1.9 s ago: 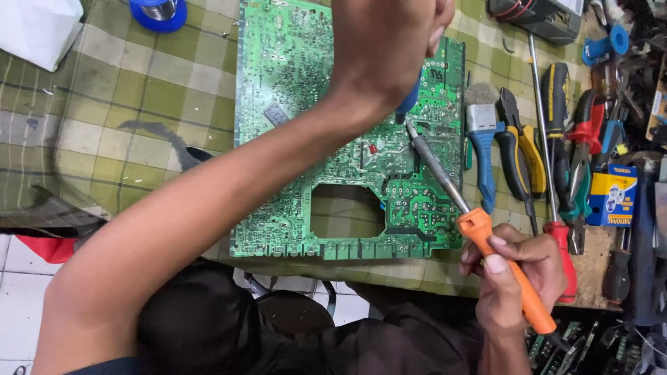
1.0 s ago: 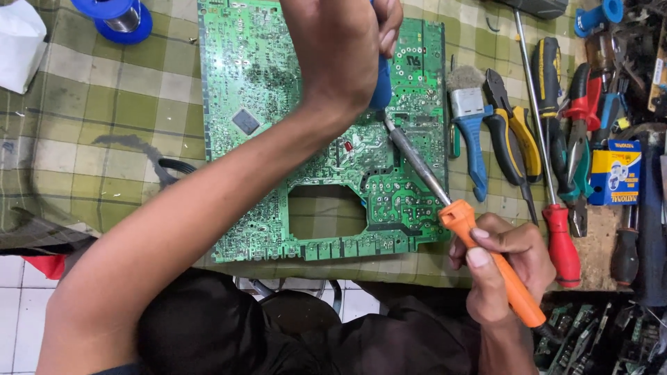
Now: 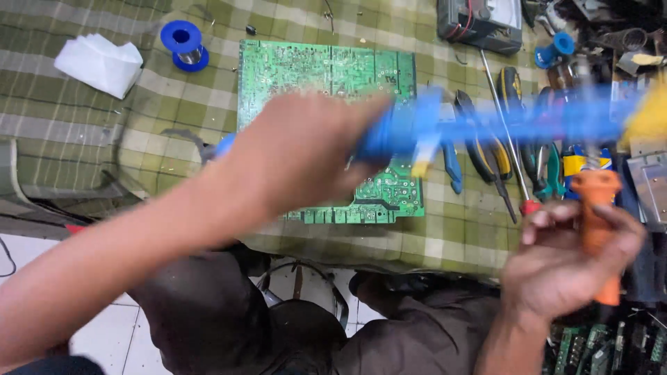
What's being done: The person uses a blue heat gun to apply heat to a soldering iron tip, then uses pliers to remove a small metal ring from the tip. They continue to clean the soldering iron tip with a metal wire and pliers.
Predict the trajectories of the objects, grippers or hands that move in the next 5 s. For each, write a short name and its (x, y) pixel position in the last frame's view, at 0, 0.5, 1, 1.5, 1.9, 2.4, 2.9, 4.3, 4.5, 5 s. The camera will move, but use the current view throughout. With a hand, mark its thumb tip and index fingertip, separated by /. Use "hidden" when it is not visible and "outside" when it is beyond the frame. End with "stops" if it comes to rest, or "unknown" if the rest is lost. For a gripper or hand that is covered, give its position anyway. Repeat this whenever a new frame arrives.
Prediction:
orange-handled soldering iron: (596, 193) (497, 264) (514, 239) (480, 213) outside (653, 77) (625, 51) hidden hidden hidden
blue desoldering pump barrel: (323, 141) (260, 306) (273, 272) (261, 254) (207, 246) (210, 238) (199, 212) (245, 169) (249, 210) (278, 230)
yellow-capped pump plunger with spring: (532, 120) (404, 328) (403, 301) (388, 285) (340, 223) (313, 203) (261, 156) (367, 170) (369, 210) (384, 242)
left hand: (375, 157)/(373, 142) (340, 291)/(318, 312) (336, 265)/(322, 285) (299, 260)/(306, 262) (289, 275)/(255, 230) (268, 227)/(238, 225) (247, 209)/(212, 207) (317, 148)/(310, 155) (307, 183)/(299, 210) (320, 228)/(320, 230)
right hand: (629, 231)/(597, 212) (519, 339)/(503, 319) (513, 299)/(513, 283) (492, 267)/(491, 255) outside outside (627, 70)/(618, 57) (334, 187)/(330, 158) (346, 241)/(340, 199) (362, 268)/(367, 238)

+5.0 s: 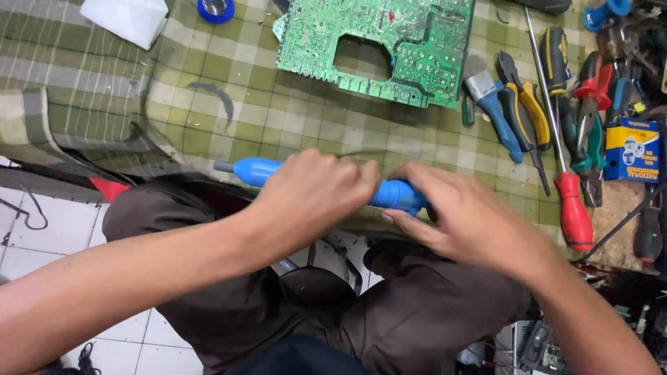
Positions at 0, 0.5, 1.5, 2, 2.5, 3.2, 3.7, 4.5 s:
blue desoldering pump barrel: (307, 181) (302, 191) (293, 212) (225, 200) (279, 239) (266, 202) (245, 173) (298, 135)
yellow-capped pump plunger with spring: (417, 198) hidden hidden (488, 260) (496, 262) (474, 227) (530, 191) (534, 200)
left hand: (350, 182)/(351, 183) (376, 185)/(346, 202) (369, 203)/(337, 214) (252, 197)/(287, 183) (310, 245)/(283, 242) (305, 198)/(300, 204) (285, 179)/(290, 179) (324, 152)/(334, 144)
right hand: (392, 223)/(398, 194) (373, 246)/(388, 239) (380, 276)/(391, 268) (464, 278)/(461, 253) (496, 263)/(463, 259) (433, 255)/(444, 247) (484, 204)/(501, 184) (490, 217)/(506, 193)

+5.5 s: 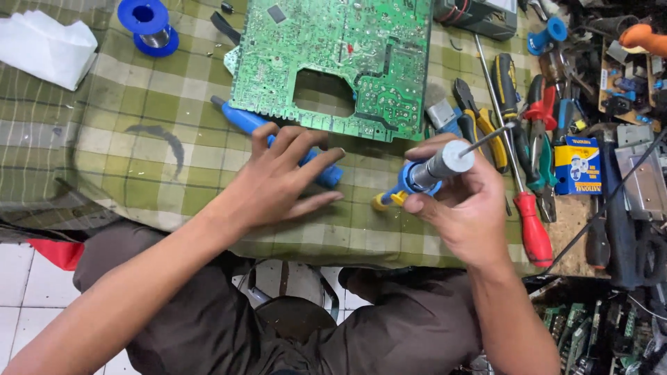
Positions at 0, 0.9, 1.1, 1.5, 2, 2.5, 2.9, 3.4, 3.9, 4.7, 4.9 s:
blue desoldering pump barrel: (279, 143) (256, 182) (271, 165) (201, 104) (218, 118) (214, 119) (241, 127) (176, 123) (187, 123) (187, 122) (183, 119)
yellow-capped pump plunger with spring: (422, 177) (516, 174) (520, 185) (380, 277) (356, 275) (350, 273) (341, 270) (341, 272) (340, 268) stops
left hand: (343, 195)/(337, 151) (265, 188)/(327, 184) (341, 203)/(344, 155) (121, 27)/(175, 41) (164, 62)/(207, 73) (154, 64)/(203, 81) (211, 93)/(261, 138) (90, 66)/(159, 73) (120, 76)/(177, 82) (121, 78)/(177, 86) (119, 80)/(176, 88)
right hand: (404, 197)/(415, 157) (532, 195)/(516, 154) (525, 203)/(534, 176) (369, 290)/(377, 263) (343, 278)/(351, 262) (340, 278)/(346, 261) (331, 273)/(336, 259) (332, 277)/(337, 269) (330, 270)/(337, 261) (332, 270)/(338, 261) (333, 266)/(337, 255)

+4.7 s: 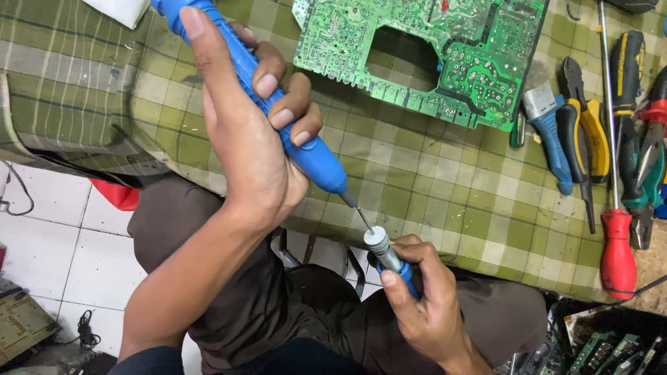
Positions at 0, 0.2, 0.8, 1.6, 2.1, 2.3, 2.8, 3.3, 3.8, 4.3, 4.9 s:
blue desoldering pump barrel: (261, 94) (258, 91) (275, 102) (290, 109) (315, 112) (320, 122) (324, 123) hidden (406, 143) (433, 105) (433, 105)
yellow-capped pump plunger with spring: (395, 271) (397, 267) (396, 266) (396, 271) (404, 274) (402, 274) (409, 281) (515, 273) outside (559, 202) (398, 187)
left hand: (193, 31)/(253, 46) (192, 36)/(252, 48) (226, 50)/(277, 67) (243, 52)/(288, 65) (277, 73)/(322, 84) (282, 76)/(327, 92) (285, 82)/(335, 91) unknown
right hand: (387, 275)/(392, 264) (389, 270)/(391, 257) (386, 267)/(392, 253) (395, 276)/(397, 273) (397, 279)/(397, 272) (394, 277)/(396, 271) (400, 284)/(404, 273) (514, 281)/(527, 265) outside (587, 237)/(608, 184) (599, 198)/(620, 174)

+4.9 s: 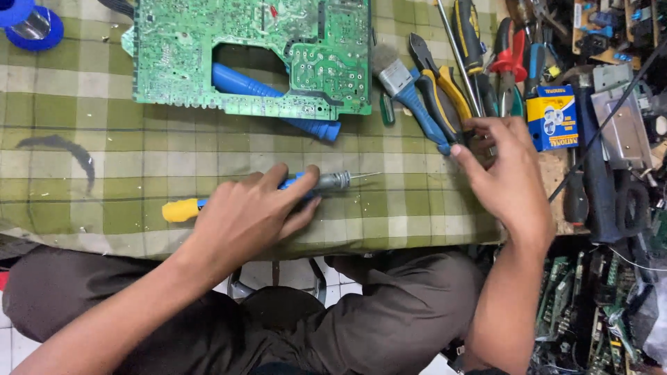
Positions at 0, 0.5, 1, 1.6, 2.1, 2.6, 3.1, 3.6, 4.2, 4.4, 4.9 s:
yellow-capped pump plunger with spring: (273, 191) (276, 182) (285, 182) (280, 184) (281, 185) (282, 185) (246, 197) (179, 215) (210, 202) (213, 198) (242, 175)
large green circuit board: (254, 23) (254, 23) (254, 23) (254, 23) (254, 23) (254, 23) (287, 38) outside (247, 10) stops
left hand: (316, 202)/(308, 176) (309, 192)/(313, 169) (317, 186)/(315, 170) (316, 186)/(312, 172) (317, 188)/(314, 174) (317, 190)/(314, 174) (284, 205)/(272, 186) (227, 223)/(209, 207) (259, 209)/(249, 190) (262, 200)/(260, 179) (280, 185)/(282, 161)
right hand: (457, 149)/(469, 123) (499, 169)/(512, 152) (470, 169)/(494, 171) (525, 132)/(526, 124) (480, 172)/(498, 149) (448, 170)/(463, 138) (389, 135)/(346, 95) outside (411, 91)/(417, 58) (460, 112)/(472, 82) (448, 125)/(457, 96)

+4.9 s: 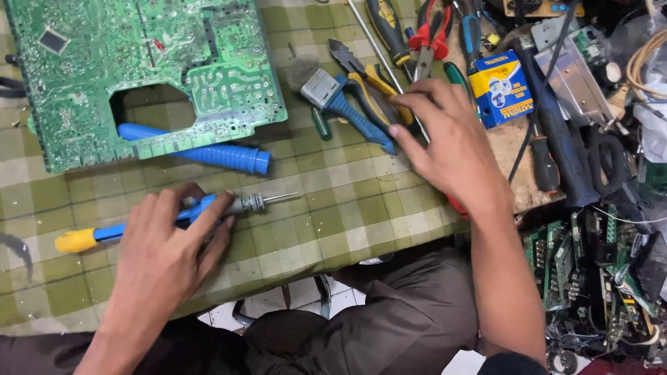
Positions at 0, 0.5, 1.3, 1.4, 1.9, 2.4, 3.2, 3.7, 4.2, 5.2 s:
yellow-capped pump plunger with spring: (182, 217) (181, 217) (188, 236) (182, 240) (156, 241) (142, 253) (130, 259) (131, 261) (134, 266) (131, 270)
yellow and black cutting pliers: (367, 83) (367, 83) (389, 94) (416, 80) (407, 149) (287, 251) (287, 242) stops
left hand: (227, 219)/(224, 195) (225, 217)/(220, 195) (241, 227)/(223, 207) (230, 224)/(218, 207) (207, 224)/(196, 208) (185, 252)/(181, 219) (170, 256)/(172, 233) (176, 256)/(175, 238) (176, 260)/(175, 244) (193, 269)/(156, 267)
right hand: (393, 130)/(398, 99) (382, 115)/(398, 100) (385, 114)/(403, 102) (414, 96)/(420, 87) (398, 167)/(414, 155) (288, 281)/(312, 261) (288, 274)/(309, 251) (291, 272)/(311, 249) stops

